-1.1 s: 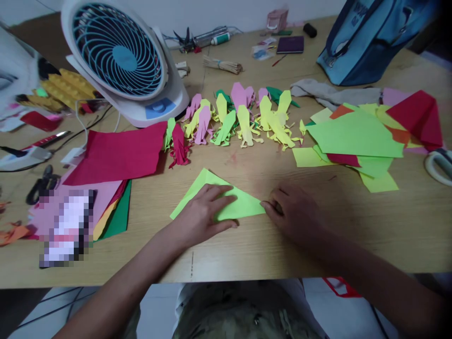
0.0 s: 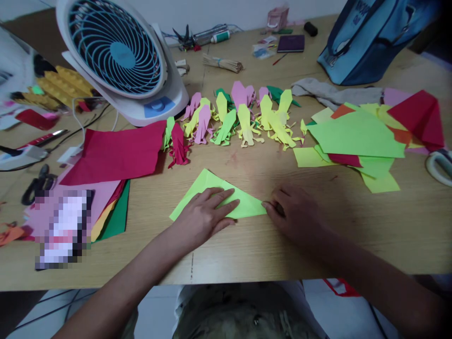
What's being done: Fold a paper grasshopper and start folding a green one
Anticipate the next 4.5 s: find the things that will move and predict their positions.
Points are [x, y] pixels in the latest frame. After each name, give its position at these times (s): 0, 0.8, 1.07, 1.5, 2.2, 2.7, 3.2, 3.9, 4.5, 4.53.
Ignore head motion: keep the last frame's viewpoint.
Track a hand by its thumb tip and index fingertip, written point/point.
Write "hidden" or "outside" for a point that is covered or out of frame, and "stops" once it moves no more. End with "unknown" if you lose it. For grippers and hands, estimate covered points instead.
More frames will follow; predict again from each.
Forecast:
left hand: [235, 223]/[238, 205] [238, 222]/[239, 201] [243, 224]/[240, 201] [255, 223]/[252, 201] [254, 229]/[254, 203] [250, 229]/[253, 203] [245, 223]/[249, 200] [237, 218]/[253, 202] stops
right hand: [267, 203]/[275, 210] [267, 203]/[275, 210] [268, 203]/[276, 209] [285, 201]/[283, 202] [283, 228]/[273, 217] [281, 228]/[272, 213] [282, 232]/[274, 218] [281, 232]/[273, 215] [280, 232]/[271, 212] [280, 232]/[271, 212]

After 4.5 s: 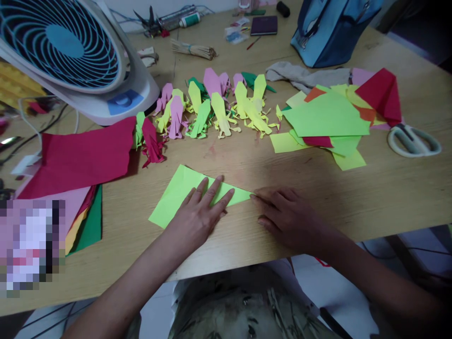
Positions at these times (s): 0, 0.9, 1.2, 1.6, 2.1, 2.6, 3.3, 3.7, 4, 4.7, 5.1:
left hand: [217, 212]/[232, 193] [218, 212]/[228, 193] [216, 211]/[226, 192] [216, 211]/[227, 193] [216, 211]/[226, 193] [216, 211]/[226, 192] [217, 211]/[226, 193] [216, 212]/[225, 191] [212, 210]/[225, 188] [222, 216]/[226, 190] [228, 220]/[225, 190]
right hand: [260, 218]/[251, 200] [264, 208]/[249, 193] [259, 197]/[253, 193] [257, 196]/[257, 198] [256, 194]/[259, 197] [254, 197]/[242, 195] [256, 204]/[239, 198] stops

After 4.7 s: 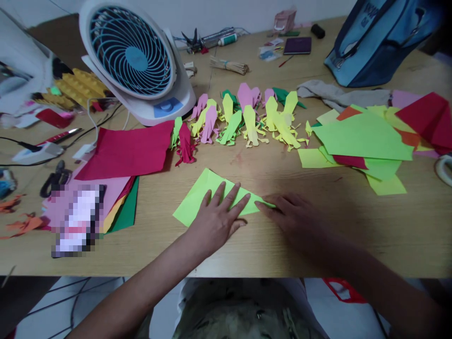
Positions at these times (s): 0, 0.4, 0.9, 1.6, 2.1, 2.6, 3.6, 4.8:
left hand: [242, 221]/[249, 197] [249, 227]/[248, 196] [247, 214]/[248, 196] [236, 201]/[246, 197] [232, 202]/[248, 197] [229, 202]/[247, 197] [265, 239]/[250, 205] [239, 251]/[210, 218]
right hand: [281, 219]/[257, 206] [282, 218]/[258, 207] [271, 219]/[256, 209] [266, 223]/[246, 208] [259, 228]/[238, 212] [253, 200]/[239, 192] [249, 202]/[228, 189] [247, 200]/[227, 191]

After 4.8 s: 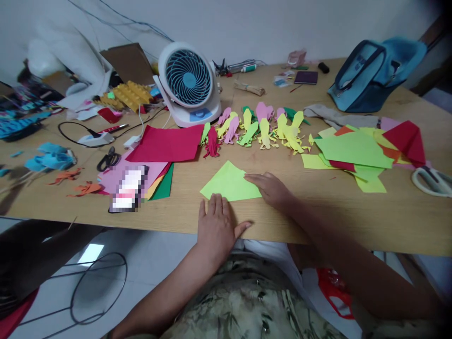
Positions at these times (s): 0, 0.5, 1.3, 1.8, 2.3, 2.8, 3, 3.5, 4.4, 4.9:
light green folded paper sheet: [232, 185] [234, 185] [236, 207] [243, 209] [242, 174] [247, 169] [247, 166] [251, 158] [258, 149] [257, 179]
left hand: [251, 220]/[228, 197] [263, 221]/[254, 192] [248, 245]/[256, 225] [251, 233]/[259, 220] [258, 185]/[258, 184] [240, 175]/[245, 174] [233, 171]/[241, 170] [224, 163]/[231, 162] [217, 158]/[221, 159] [221, 158]/[234, 157]
right hand: [258, 187]/[242, 179] [279, 178]/[268, 168] [261, 245]/[256, 226] [280, 241]/[266, 236] [269, 186]/[264, 187] [272, 177]/[265, 178] [279, 173]/[271, 174] [291, 167]/[284, 165] [303, 157]/[294, 149] [279, 161]/[269, 164]

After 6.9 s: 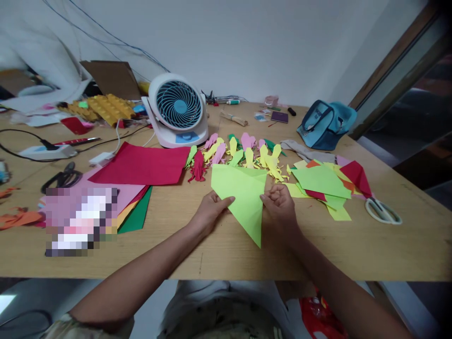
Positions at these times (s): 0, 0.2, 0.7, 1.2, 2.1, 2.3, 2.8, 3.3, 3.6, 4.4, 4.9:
light green folded paper sheet: [244, 195] [245, 191] [244, 198] [242, 196] [238, 182] [240, 180] [240, 178] [242, 179] [241, 179] [253, 200] [257, 198]
left hand: [237, 197]/[231, 195] [226, 189]/[209, 192] [233, 196]/[230, 188] [232, 195]/[231, 186] [222, 187]/[218, 178] [221, 186]/[217, 176] [216, 183]/[216, 177] [215, 182]/[216, 179] [213, 180]/[214, 178] [237, 188]/[236, 185] [249, 186]/[248, 190]
right hand: [261, 195]/[270, 194] [262, 195]/[263, 195] [256, 200]/[255, 188] [252, 198]/[252, 186] [256, 187]/[255, 181] [259, 184]/[258, 179] [261, 184]/[259, 179] [263, 183]/[260, 182] [263, 184]/[259, 183] [263, 186]/[262, 188] [261, 186]/[260, 187]

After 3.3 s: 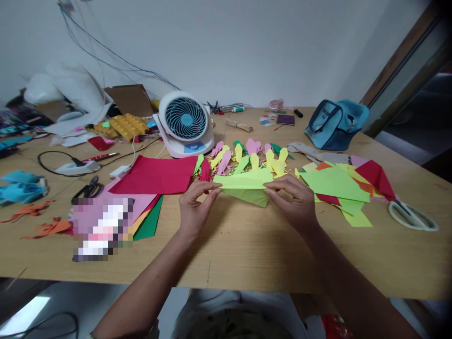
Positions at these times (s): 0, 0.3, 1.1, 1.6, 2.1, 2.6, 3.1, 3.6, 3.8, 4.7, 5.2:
light green folded paper sheet: [246, 186] [244, 186] [258, 206] [262, 204] [261, 204] [263, 206] [262, 196] [260, 193] [259, 195] [250, 204] [256, 213]
left hand: [220, 189]/[221, 186] [218, 187]/[219, 185] [241, 194]/[240, 191] [253, 193]/[252, 196] [256, 194]/[253, 197] [259, 196]/[254, 199] [242, 188]/[239, 191] [235, 182]/[233, 186] [232, 180]/[230, 184] [233, 173]/[229, 180] [247, 180]/[242, 187]
right hand: [268, 189]/[264, 187] [267, 190]/[263, 189] [267, 191]/[267, 194] [266, 192]/[265, 193] [265, 193]/[262, 194] [265, 194]/[262, 195] [280, 188]/[277, 189] [284, 187]/[281, 188] [283, 187]/[281, 190] [270, 191]/[266, 191] [252, 185]/[253, 193]

